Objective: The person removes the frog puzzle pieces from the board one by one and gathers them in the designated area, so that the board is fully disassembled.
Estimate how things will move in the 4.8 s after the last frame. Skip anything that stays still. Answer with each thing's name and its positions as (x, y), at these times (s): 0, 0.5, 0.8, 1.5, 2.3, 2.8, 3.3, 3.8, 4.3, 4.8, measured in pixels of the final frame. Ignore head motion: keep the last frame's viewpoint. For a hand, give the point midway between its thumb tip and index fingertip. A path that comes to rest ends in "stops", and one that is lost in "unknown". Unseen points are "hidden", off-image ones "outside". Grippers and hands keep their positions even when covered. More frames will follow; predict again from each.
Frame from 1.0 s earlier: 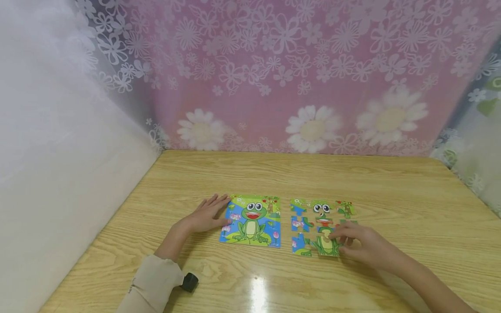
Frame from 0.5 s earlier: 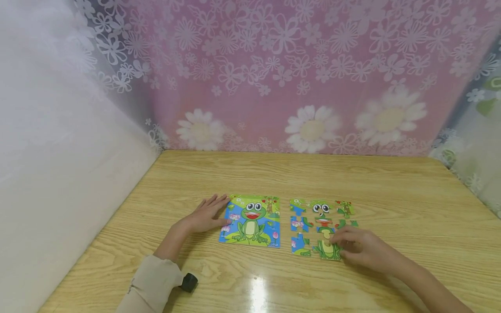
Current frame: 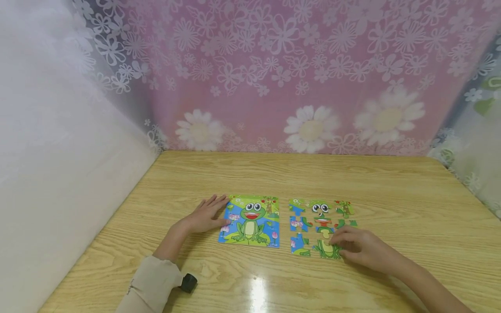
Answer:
blue corner puzzle piece with lotus bud: (269, 237) (269, 237) (269, 237) (269, 237) (267, 234) (268, 235) (270, 233) (295, 234) (324, 236) (347, 244)
right hand: (337, 249) (337, 245) (325, 236) (278, 229) (270, 234) (270, 234) (274, 231) (298, 232) (329, 235) (352, 243)

